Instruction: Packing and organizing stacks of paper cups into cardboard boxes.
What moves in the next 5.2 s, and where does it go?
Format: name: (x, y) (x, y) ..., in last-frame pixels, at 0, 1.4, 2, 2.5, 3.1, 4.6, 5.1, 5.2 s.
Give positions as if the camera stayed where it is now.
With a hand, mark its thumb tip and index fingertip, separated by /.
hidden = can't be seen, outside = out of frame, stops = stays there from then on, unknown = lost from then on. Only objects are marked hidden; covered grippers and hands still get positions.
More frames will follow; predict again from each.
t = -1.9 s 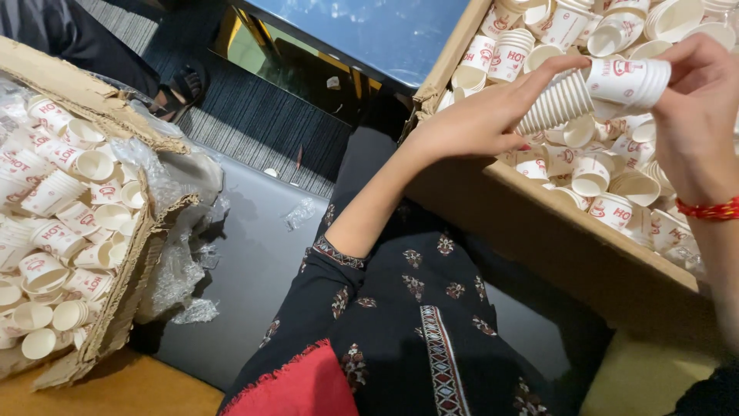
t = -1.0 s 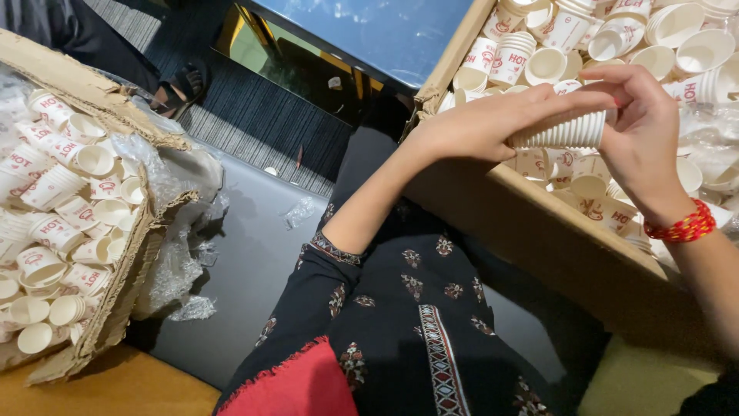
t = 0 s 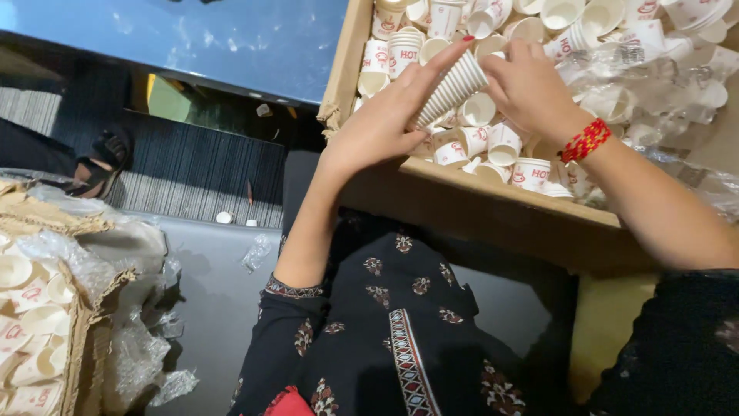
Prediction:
white paper cup with red print: hidden (500, 59) (529, 30) (498, 81) hidden hidden hidden hidden
white paper cup with red print: hidden hidden hidden hidden hidden hidden (518, 77) (497, 93)
left hand: (422, 129)/(457, 44) (420, 141)/(470, 57) (419, 129)/(460, 48) (423, 133)/(467, 57) (422, 128)/(466, 58) (433, 116)/(462, 53) (430, 137)/(461, 56) (429, 136)/(462, 61)
right hand: (486, 86)/(487, 63) (492, 77)/(489, 46) (531, 49)/outside (481, 86)/(477, 34) (487, 114)/(487, 56) (502, 70)/(503, 34) (556, 13)/(516, 26) (513, 32)/(495, 15)

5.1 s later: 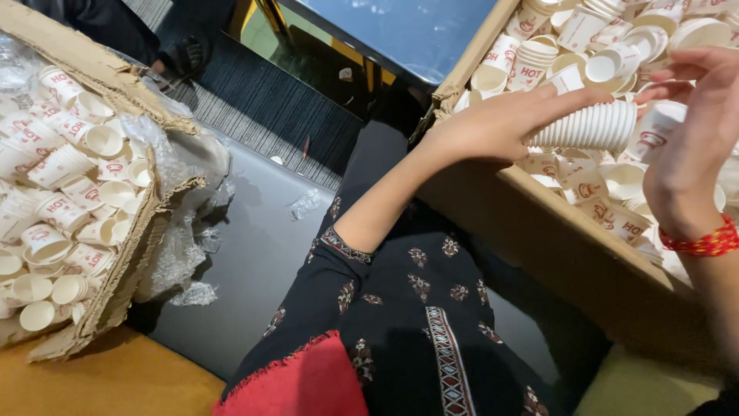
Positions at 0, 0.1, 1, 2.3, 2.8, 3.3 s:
tall stack of white paper cups: (581, 126) (578, 133) (583, 120) (590, 124) (585, 108) (602, 110)
white paper cup with red print: (656, 132) (640, 139) hidden hidden hidden hidden
left hand: (533, 160)/(610, 93) (532, 158)/(608, 98) (545, 156)/(611, 82) (532, 154)/(608, 87) (542, 145)/(587, 69) (543, 147)/(597, 73)
right hand: (734, 82)/(674, 83) (697, 85)/(667, 64) (655, 93)/(652, 67) (701, 91)/(673, 105) (606, 134)/(600, 119) (689, 113)/(688, 126)

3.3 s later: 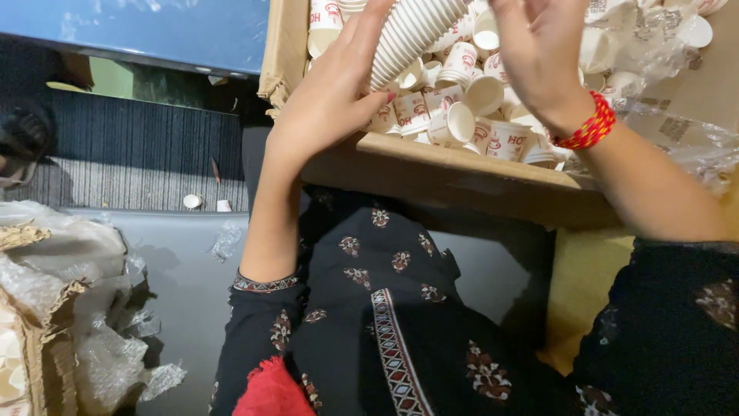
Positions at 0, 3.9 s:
tall stack of white paper cups: (413, 32) (107, 29)
left hand: (386, 94)/outside (87, 151)/(91, 113)

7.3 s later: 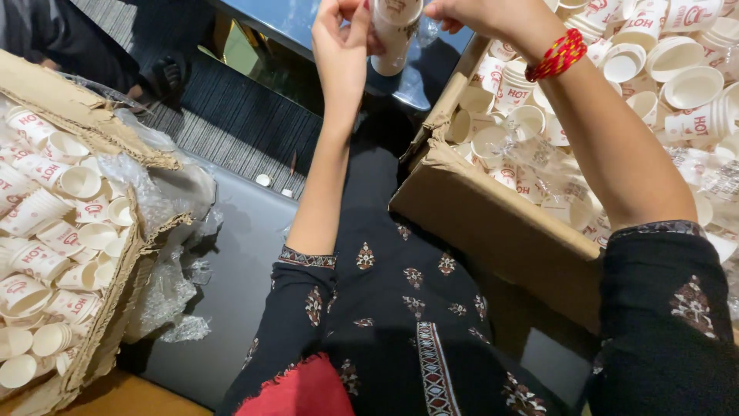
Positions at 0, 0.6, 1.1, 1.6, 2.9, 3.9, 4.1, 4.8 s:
tall stack of white paper cups: (394, 32) (394, 32) (396, 36) (395, 108) (567, 195) (476, 253) (520, 260) (618, 232)
clear printed plastic sleeve: (401, 17) (395, 32) (399, 39) (384, 109) (465, 193) (489, 236) (520, 248) (563, 236)
left hand: (364, 3)/(365, 8) (366, 34)/(360, 39) (366, 49)/(367, 44) (349, 36)/(347, 35) (510, 183)/(499, 94) (508, 187)/(499, 177) (521, 197)/(512, 181) (535, 261)/(598, 207)
right hand: (430, 3)/(441, 16) (430, 37)/(434, 30) (427, 27)/(432, 19) (417, 16)/(419, 25) (525, 160)/(518, 146) (513, 182)/(512, 179) (536, 156)/(520, 182) (516, 113)/(506, 143)

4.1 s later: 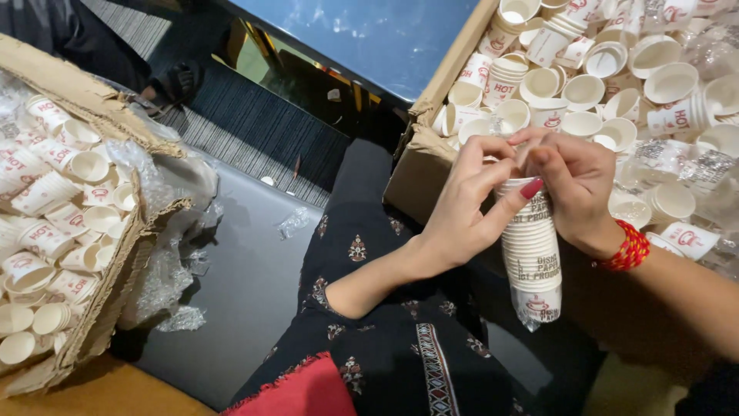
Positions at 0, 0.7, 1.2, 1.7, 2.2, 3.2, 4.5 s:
tall stack of white paper cups: (531, 248) (581, 234) outside outside hidden hidden hidden
clear printed plastic sleeve: (531, 245) (574, 235) (371, 1) outside hidden hidden hidden
left hand: (531, 195)/(521, 179) (546, 259)/(609, 203) (405, 31)/outside outside (491, 22)/outside (532, 171)/(572, 124) (521, 167)/(566, 118)
right hand: (544, 154)/(529, 180) (523, 115)/(514, 145) (470, 172)/(462, 162) (468, 196)/(477, 161) (489, 169)/(496, 137) (666, 224)/(660, 216) (592, 180)/(614, 139)

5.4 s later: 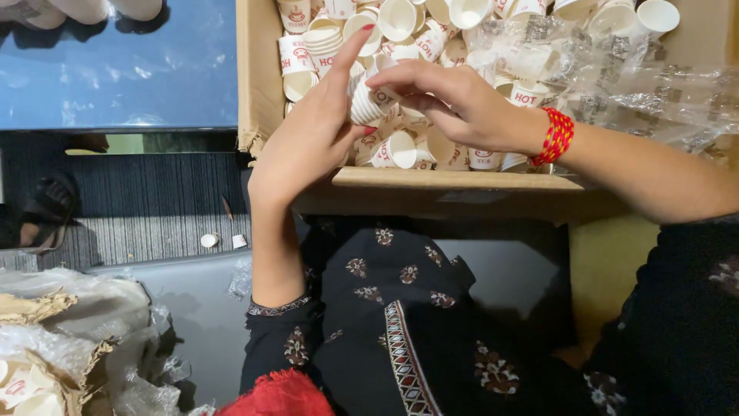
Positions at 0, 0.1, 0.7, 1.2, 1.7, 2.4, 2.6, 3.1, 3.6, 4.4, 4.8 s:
short stack of white paper cups: (365, 102) (372, 98) (368, 88) (379, 99) (382, 108) (364, 81) (372, 82) (365, 67) (378, 73) (373, 61) (373, 67)
white paper cup with red print: hidden hidden (430, 111) (415, 69) (409, 97) hidden hidden hidden hidden hidden hidden
white paper cup with red print: hidden hidden hidden hidden hidden (397, 40) (385, 69) hidden hidden hidden hidden
white paper cup with red print: hidden hidden hidden hidden hidden hidden hidden (413, 64) (428, 35) hidden hidden
left hand: (367, 129)/(350, 36) (373, 127)/(375, 40) (374, 120)/(365, 51) (383, 131)/(386, 35) (372, 138)/(408, 58) (366, 116)/(355, 15) (374, 118)/(368, 25) (363, 105)/(356, 25) (364, 112)/(379, 35) (359, 105)/(350, 27) (362, 114)/(360, 18)
right hand: (409, 100)/(377, 77) (410, 91)/(381, 49) (430, 106)/(408, 95) (417, 62)/(409, 56) (418, 81)/(430, 67) (436, 44)/(429, 45) (430, 63)/(416, 56) (430, 84)/(420, 36) (455, 31)/(458, 34) (421, 49)/(409, 26) (412, 69)/(399, 30)

